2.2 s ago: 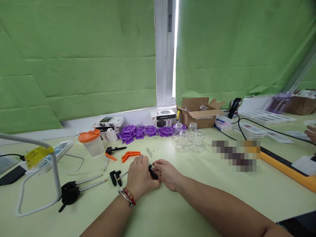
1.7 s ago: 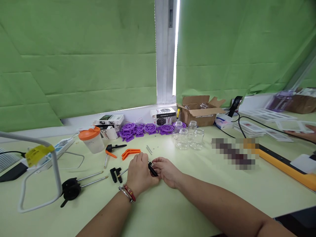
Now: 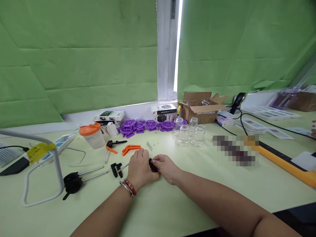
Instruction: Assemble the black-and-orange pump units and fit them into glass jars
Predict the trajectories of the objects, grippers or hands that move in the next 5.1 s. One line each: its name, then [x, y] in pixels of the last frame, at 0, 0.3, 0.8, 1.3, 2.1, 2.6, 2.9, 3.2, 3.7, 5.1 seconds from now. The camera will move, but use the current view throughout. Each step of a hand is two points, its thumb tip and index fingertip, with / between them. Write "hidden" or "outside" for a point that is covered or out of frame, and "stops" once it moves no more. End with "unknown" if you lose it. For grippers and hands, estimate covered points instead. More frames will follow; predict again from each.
black-and-orange pump unit: [152, 164] [152, 164] [152, 164] [152, 163] [152, 163] [151, 163] [152, 162] [152, 163] [145, 157] [125, 145]
left hand: [153, 168]/[149, 160] [154, 168]/[150, 160] [153, 168]/[149, 160] [154, 168]/[149, 160] [155, 168]/[150, 160] [154, 169]/[149, 160] [155, 169]/[150, 159] [157, 169]/[150, 158] [148, 157]/[143, 149] [130, 143]/[126, 144]
right hand: [151, 162]/[154, 162] [152, 160]/[154, 164] [151, 161]/[153, 163] [151, 159]/[153, 163] [152, 158]/[155, 159] [151, 163]/[155, 162] [151, 160]/[155, 162] [151, 160]/[154, 162] [155, 159]/[156, 160] [158, 149]/[158, 154]

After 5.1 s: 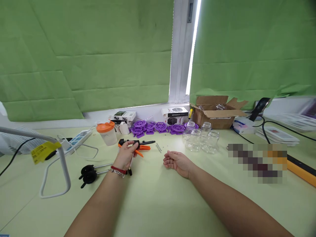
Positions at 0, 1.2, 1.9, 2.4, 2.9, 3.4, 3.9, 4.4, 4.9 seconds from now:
black-and-orange pump unit: [136, 144] [124, 143] [121, 143] stops
black pump head with metal tube: [88, 170] [88, 170] [89, 167] [138, 156] [156, 156] [157, 160] [158, 164] [157, 165] [157, 162]
orange plastic lever: [144, 148] [144, 148] [144, 148] [144, 148] [142, 148] [151, 145] [165, 151] [168, 159] [167, 162]
left hand: [141, 143]/[137, 144] [124, 145]/[120, 142] [109, 159]/[111, 159] [155, 158]/[156, 159] [135, 150]/[135, 150] [143, 150]/[142, 151] [160, 154]/[156, 154] [161, 166]/[157, 168] [161, 167]/[157, 165]
right hand: [168, 151]/[167, 156] [167, 153]/[166, 158] [166, 155]/[166, 159] [166, 157]/[162, 155] [169, 155]/[171, 155] [170, 156]/[171, 157] [169, 157]/[169, 153] [169, 161]/[169, 160] [172, 166]/[161, 161]

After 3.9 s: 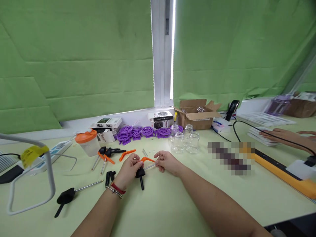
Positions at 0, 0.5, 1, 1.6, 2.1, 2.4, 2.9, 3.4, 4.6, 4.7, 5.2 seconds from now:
black pump head with metal tube: [140, 172] [139, 173] [139, 171] [139, 162] [136, 158] [137, 159] [141, 163] [145, 169] [120, 153] [120, 153] [124, 155]
orange plastic lever: [146, 159] [151, 165] [149, 170] [155, 157] [160, 156] [161, 157] [156, 160] [150, 166] [126, 149] [125, 150] [130, 150]
small metal spring: [145, 152] [145, 152] [145, 152] [145, 152] hidden hidden hidden hidden hidden hidden [141, 165]
left hand: [144, 161]/[141, 161] [146, 174]/[143, 175] [145, 174]/[142, 173] [144, 162]/[144, 161] [141, 159]/[140, 152] [142, 160]/[141, 153] [148, 165]/[147, 156] [153, 173]/[151, 156] [127, 151]/[124, 148] [126, 151]/[123, 147] [133, 154]/[129, 149]
right hand: [155, 163]/[154, 158] [155, 167]/[154, 166] [157, 172]/[146, 168] [155, 160]/[153, 154] [160, 151]/[157, 150] [160, 152]/[157, 151] [157, 159]/[155, 155] [151, 170]/[147, 164] [143, 156]/[144, 155] [143, 156]/[144, 155] [145, 164]/[144, 166]

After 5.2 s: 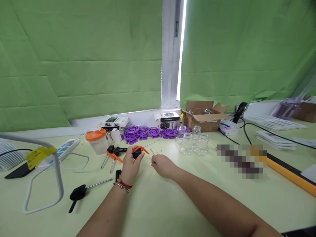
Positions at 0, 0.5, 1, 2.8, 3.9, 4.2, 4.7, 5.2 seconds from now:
black pump head with metal tube: [137, 153] [158, 165] [159, 166] [126, 153] [141, 156] stops
orange plastic lever: [143, 149] [164, 164] [166, 165] [135, 150] [149, 151] stops
small metal spring: [150, 165] [163, 150] [158, 157] hidden hidden hidden hidden hidden
black plastic nozzle: [126, 174] [126, 174] [126, 174] [148, 172] [154, 171] stops
left hand: [143, 152]/[138, 147] [161, 168]/[161, 160] [163, 170]/[163, 164] [133, 149]/[128, 148] [147, 153]/[143, 148] stops
right hand: [154, 163]/[153, 165] [163, 147]/[165, 143] [159, 155]/[158, 154] [153, 178]/[153, 182] [154, 172]/[154, 177] [153, 173]/[154, 178] [154, 170]/[151, 175] [154, 171]/[151, 176]

